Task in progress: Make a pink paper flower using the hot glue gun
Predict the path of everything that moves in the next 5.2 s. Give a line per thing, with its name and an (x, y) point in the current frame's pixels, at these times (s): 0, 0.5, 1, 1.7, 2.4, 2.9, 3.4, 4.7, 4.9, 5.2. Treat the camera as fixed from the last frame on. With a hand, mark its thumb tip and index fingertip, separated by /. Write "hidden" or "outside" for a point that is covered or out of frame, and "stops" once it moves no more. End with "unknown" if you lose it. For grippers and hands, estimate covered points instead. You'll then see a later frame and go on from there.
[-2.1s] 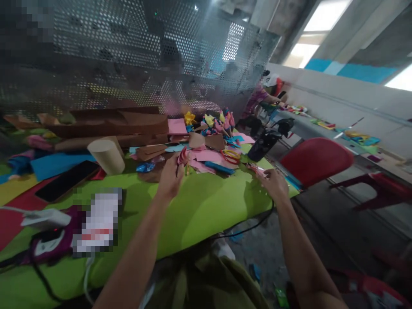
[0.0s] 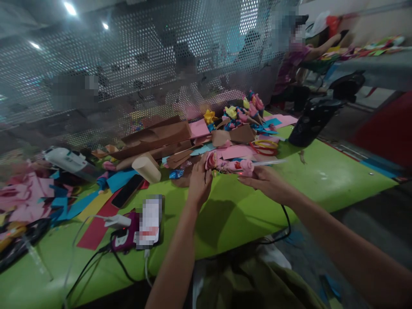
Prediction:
pink paper flower: (212, 160) (213, 160) (212, 160) (209, 159) (207, 161) (206, 162) (216, 167) (222, 165) stops
pink hot glue gun: (242, 167) (241, 167) (254, 163) (272, 156) (316, 155) (318, 157) (320, 160) stops
left hand: (211, 169)/(209, 153) (210, 168)/(209, 152) (210, 168)/(209, 153) (208, 168)/(207, 152) (208, 167)/(206, 153) (207, 167)/(206, 155) (211, 167)/(214, 157) (220, 177)/(223, 174) stops

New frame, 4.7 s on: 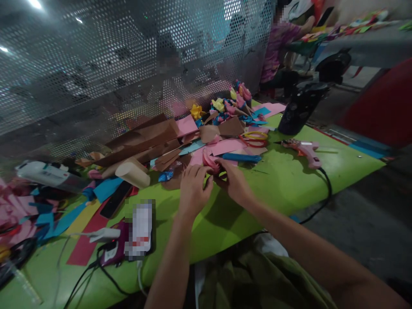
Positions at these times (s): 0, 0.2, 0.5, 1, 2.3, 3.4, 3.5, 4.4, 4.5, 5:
left hand: (209, 177)/(212, 173) (210, 176)/(211, 173) (210, 175)/(211, 175) (210, 175)/(211, 173) (204, 173)/(206, 171) (209, 176)/(207, 176) (210, 176)/(208, 175) (206, 174)/(206, 172) (205, 173)/(204, 171) (215, 181)/(210, 164)
right hand: (215, 178)/(210, 164) (215, 178)/(210, 164) (215, 178)/(210, 165) (214, 178)/(211, 163) (214, 179)/(214, 169) (215, 180)/(213, 172) (215, 180)/(213, 173) (214, 180)/(213, 171) (213, 180)/(213, 170) (211, 179)/(209, 168)

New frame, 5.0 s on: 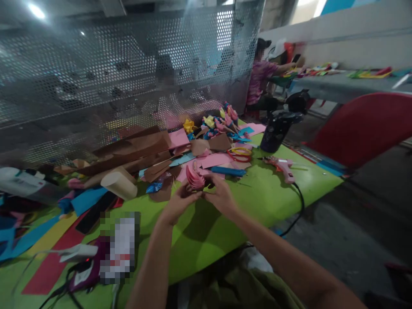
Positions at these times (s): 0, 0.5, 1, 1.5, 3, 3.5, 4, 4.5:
pink paper flower: (194, 179) (185, 168) (170, 165) (168, 164) (169, 167) (172, 169) (177, 169) (179, 169)
red and yellow scissors: (238, 154) (238, 154) (232, 152) (234, 154) (234, 156) (244, 152) (223, 173) (220, 173)
left hand: (203, 193)/(199, 176) (193, 183)/(188, 172) (181, 177)/(179, 170) (180, 176)/(178, 171) (180, 180)/(176, 171) (180, 180)/(176, 171) (184, 182)/(178, 172) (184, 183)/(179, 170)
right hand: (200, 192)/(199, 181) (209, 182)/(205, 169) (241, 157)/(236, 153) (237, 157)/(235, 155) (234, 155)/(236, 153) (246, 152)/(244, 144) (236, 173)/(225, 169) (235, 172)/(221, 168)

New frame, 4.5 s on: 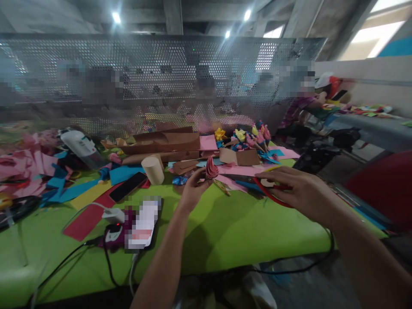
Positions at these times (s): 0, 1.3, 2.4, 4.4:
red and yellow scissors: (259, 182) (256, 182) (255, 183) (273, 179)
right hand: (271, 185)/(255, 178) (272, 184)/(255, 178) (271, 184)/(255, 179) (213, 187)/(213, 185)

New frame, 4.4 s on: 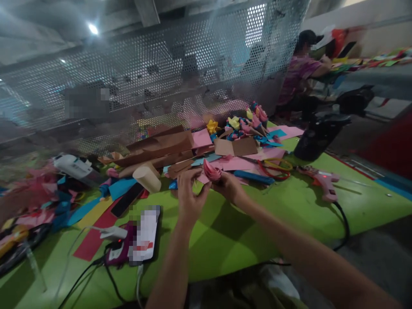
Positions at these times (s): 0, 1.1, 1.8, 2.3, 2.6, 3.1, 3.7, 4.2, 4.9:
pink paper flower: (212, 173) (209, 176) (207, 175) (207, 175) (206, 175) (206, 176) (208, 174) (213, 170) (220, 173)
left hand: (210, 183)/(203, 171) (212, 183)/(212, 183) (213, 183)/(213, 181) (213, 183)/(212, 181) (212, 181)/(211, 180) (213, 181)/(211, 181) (209, 179)/(207, 178) (205, 178)/(204, 178) (215, 185)/(214, 175)
right hand: (210, 186)/(210, 184) (217, 182)/(213, 183) (218, 183)/(214, 182) (217, 182)/(213, 182) (217, 183)/(213, 182) (216, 182)/(213, 183) (214, 183)/(211, 183) (206, 186)/(213, 189) (208, 196)/(212, 195)

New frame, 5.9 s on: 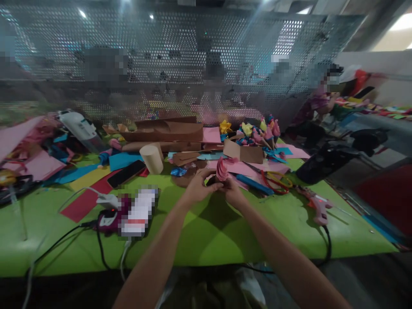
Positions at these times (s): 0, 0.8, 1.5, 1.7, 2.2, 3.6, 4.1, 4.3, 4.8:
pink paper flower: (221, 170) (220, 172) (218, 173) (218, 173) (222, 168) (220, 168) (217, 173) (214, 172) (212, 171)
left hand: (221, 185)/(220, 171) (212, 179)/(212, 178) (209, 180)/(213, 180) (210, 180)/(213, 179) (213, 177)/(217, 175) (215, 178)/(219, 177) (217, 178)/(221, 175) (219, 177)/(219, 176) (216, 178)/(216, 177)
right hand: (208, 189)/(210, 186) (215, 179)/(212, 179) (216, 180)/(215, 184) (217, 181)/(216, 185) (216, 180)/(217, 183) (214, 181)/(214, 182) (217, 180)/(215, 182) (217, 180)/(215, 181) (220, 179)/(217, 179)

